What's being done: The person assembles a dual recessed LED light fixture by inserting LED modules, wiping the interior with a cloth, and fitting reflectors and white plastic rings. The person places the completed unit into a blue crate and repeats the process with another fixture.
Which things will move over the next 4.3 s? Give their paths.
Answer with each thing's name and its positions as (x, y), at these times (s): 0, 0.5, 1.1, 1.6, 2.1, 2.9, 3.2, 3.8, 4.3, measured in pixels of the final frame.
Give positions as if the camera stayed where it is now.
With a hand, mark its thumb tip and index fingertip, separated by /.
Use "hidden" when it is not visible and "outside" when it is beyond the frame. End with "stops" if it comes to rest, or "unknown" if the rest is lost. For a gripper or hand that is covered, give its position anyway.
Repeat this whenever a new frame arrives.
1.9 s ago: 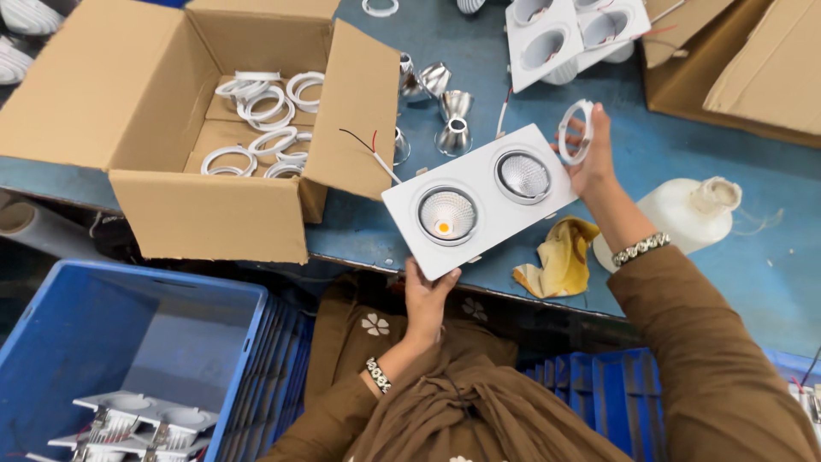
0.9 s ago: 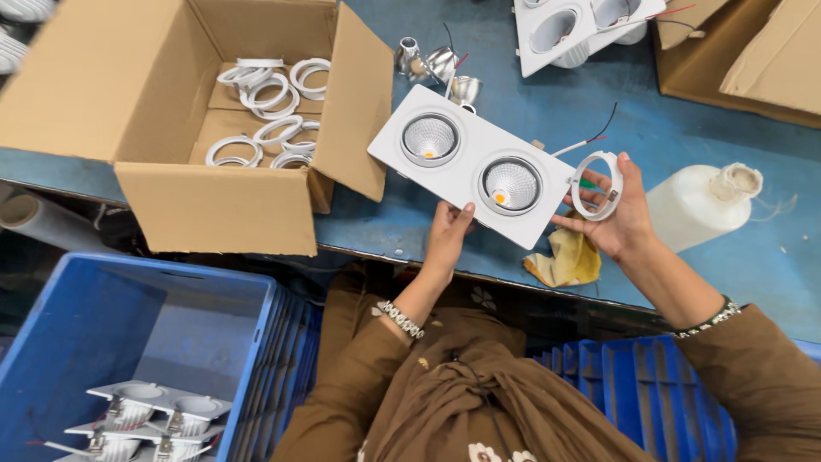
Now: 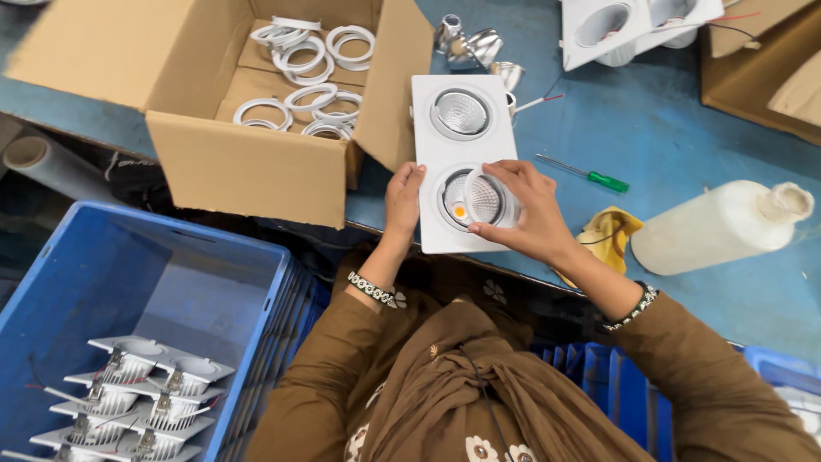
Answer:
white plastic ring: (489, 199) (468, 198) (477, 196) (488, 187) (474, 145) (473, 152) (474, 155) (471, 163) (466, 186)
left hand: (422, 167)/(428, 178) (420, 169)/(429, 178) (419, 167)/(429, 176) (420, 167)/(428, 177) (464, 192)/(405, 150) (460, 184)/(405, 148) (436, 173)/(401, 149) (456, 186)/(406, 153) (416, 173)/(411, 155)
right hand: (476, 233)/(487, 171) (452, 226)/(472, 163) (490, 237)/(477, 157) (489, 218)/(475, 152) (467, 165)/(482, 119) (468, 168)/(474, 124) (471, 174)/(471, 127) (468, 184)/(464, 136) (462, 214)/(450, 152)

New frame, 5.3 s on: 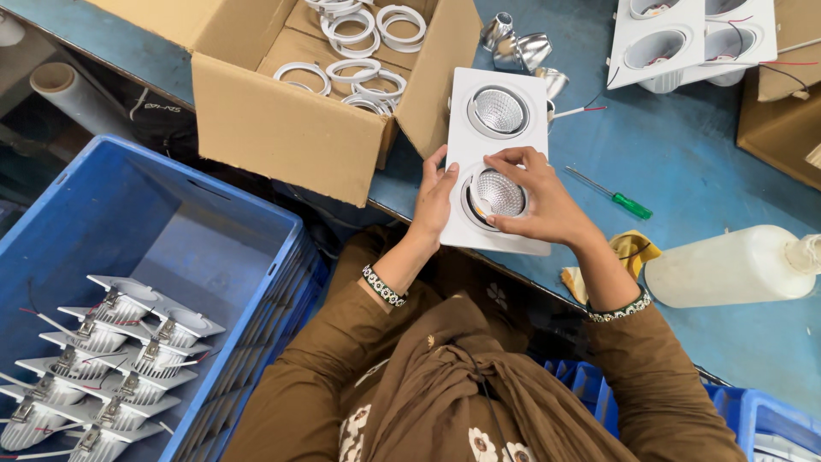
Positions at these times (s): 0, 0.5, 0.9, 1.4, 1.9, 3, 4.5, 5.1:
white plastic ring: (499, 194) (499, 195) (498, 196) (496, 194) (495, 194) (500, 198) (522, 173) (524, 168)
left hand: (455, 165)/(448, 148) (456, 165)/(450, 147) (456, 166)/(449, 147) (457, 167)/(449, 147) (456, 167)/(449, 148) (453, 162)/(454, 150) (518, 214)/(507, 200) (511, 209)/(504, 198)
right hand: (494, 224)/(487, 161) (496, 227)/(490, 162) (491, 224)/(490, 162) (480, 220)/(494, 158) (482, 219)/(491, 161) (487, 180)/(528, 112) (512, 184)/(520, 138) (509, 178)/(529, 134)

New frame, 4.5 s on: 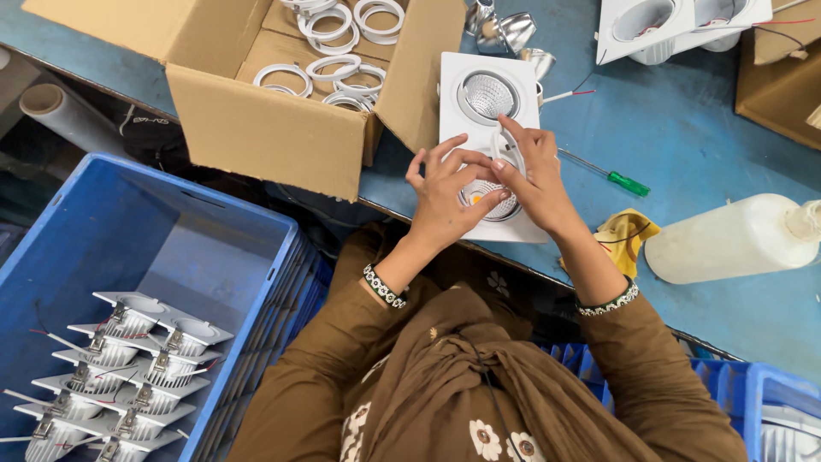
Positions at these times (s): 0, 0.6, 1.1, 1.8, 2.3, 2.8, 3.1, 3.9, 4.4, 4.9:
white plastic ring: (508, 154) (510, 149) (506, 152) (521, 143) (509, 149) (515, 157) (522, 152) (512, 154) (528, 144) (607, 135)
left hand: (507, 196)/(495, 182) (499, 191)/(492, 181) (498, 192)/(489, 175) (500, 190)/(492, 182) (506, 195)/(496, 186) (500, 195)/(492, 184) (507, 193)/(496, 178) (495, 189)/(490, 179) (463, 163)/(446, 134) (456, 161)/(465, 155)
right hand: (499, 165)/(504, 118) (495, 160)/(513, 112) (488, 165)/(508, 113) (501, 154)/(523, 109) (510, 161)/(515, 115) (507, 170)/(507, 123) (512, 162)/(518, 121) (498, 163)/(509, 120) (517, 154)/(519, 115) (624, 136)/(600, 110)

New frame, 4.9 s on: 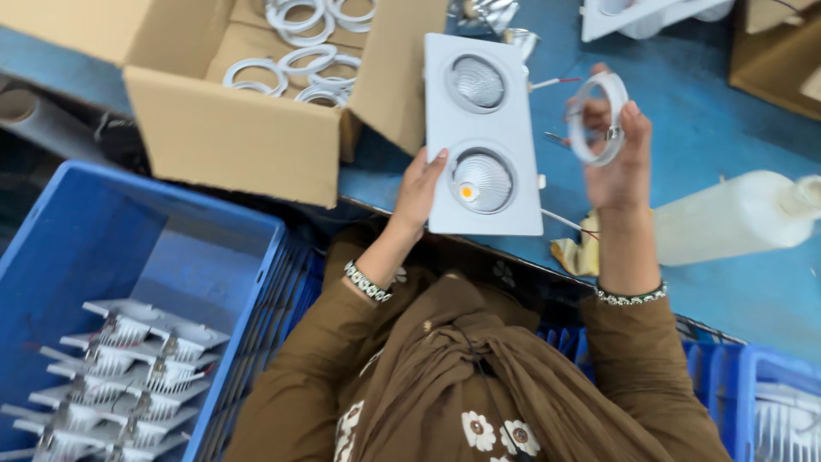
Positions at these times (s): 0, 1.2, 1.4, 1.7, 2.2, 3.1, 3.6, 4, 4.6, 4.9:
white plastic ring: (597, 118) (563, 185) stops
left hand: (443, 153)/(452, 145) (441, 161)/(449, 153) (442, 161)/(449, 153) (440, 159)/(447, 153) (445, 161)/(447, 153) (459, 175)/(446, 158) stops
right hand: (614, 118)/(589, 91) (473, 214)/(463, 179) (474, 211)/(463, 182) (479, 210)/(465, 187) (493, 206)/(475, 193) (480, 235)/(478, 197) (482, 234)/(480, 192) (486, 224)/(477, 192) (493, 232)/(486, 188) (488, 231)/(480, 192)

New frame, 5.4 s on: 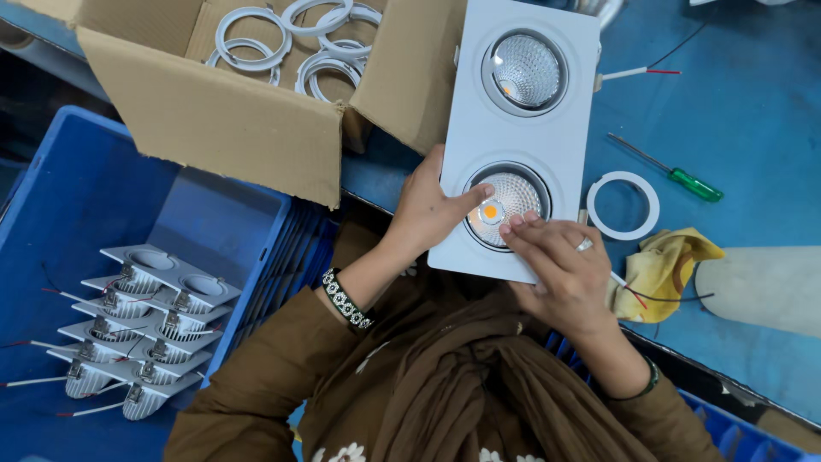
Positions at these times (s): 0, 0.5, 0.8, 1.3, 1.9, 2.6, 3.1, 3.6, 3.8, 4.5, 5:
white dual LED light fixture: (517, 139) (513, 139) (516, 139) (517, 145) (510, 148) (503, 142) stops
white plastic ring: (623, 205) (623, 205) (623, 205) (623, 205) (623, 205) (623, 205) (623, 205) (623, 205) (623, 205) (665, 174) (494, 234)
left hand: (491, 188)/(466, 158) (488, 188)/(467, 158) (488, 190)/(468, 155) (490, 193)/(466, 158) (480, 169)/(458, 152) (428, 187)/(448, 162) (440, 184)/(451, 162) (440, 180)/(451, 160) (441, 182)/(450, 162) (445, 187)/(452, 161) (447, 186)/(453, 159)
right hand: (516, 266)/(504, 232) (515, 269)/(510, 224) (515, 268)/(508, 225) (509, 268)/(504, 228) (513, 277)/(501, 237) (647, 212)/(676, 180) (613, 215)/(636, 168) (467, 291)/(463, 214) (653, 228)/(632, 186) (622, 194)/(679, 131) (486, 265)/(505, 150)

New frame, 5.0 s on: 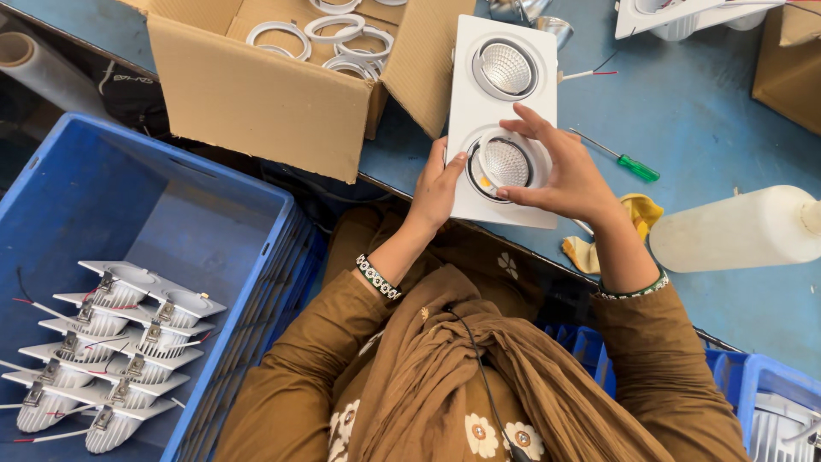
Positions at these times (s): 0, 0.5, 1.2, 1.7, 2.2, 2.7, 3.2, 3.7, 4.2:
left hand: (460, 152)/(461, 139) (460, 152)/(459, 139) (461, 151)/(459, 139) (464, 152)/(461, 139) (461, 151)/(462, 140) (463, 152)/(464, 139) (455, 146)/(465, 137) (458, 147)/(466, 139) (472, 164)/(468, 139)
right hand: (500, 198)/(517, 100) (490, 199)/(508, 110) (486, 196)/(507, 116) (493, 198)/(508, 117) (493, 195)/(508, 119) (490, 195)/(498, 131) (502, 159)/(522, 97) (509, 180)/(515, 151) (509, 203)/(498, 185)

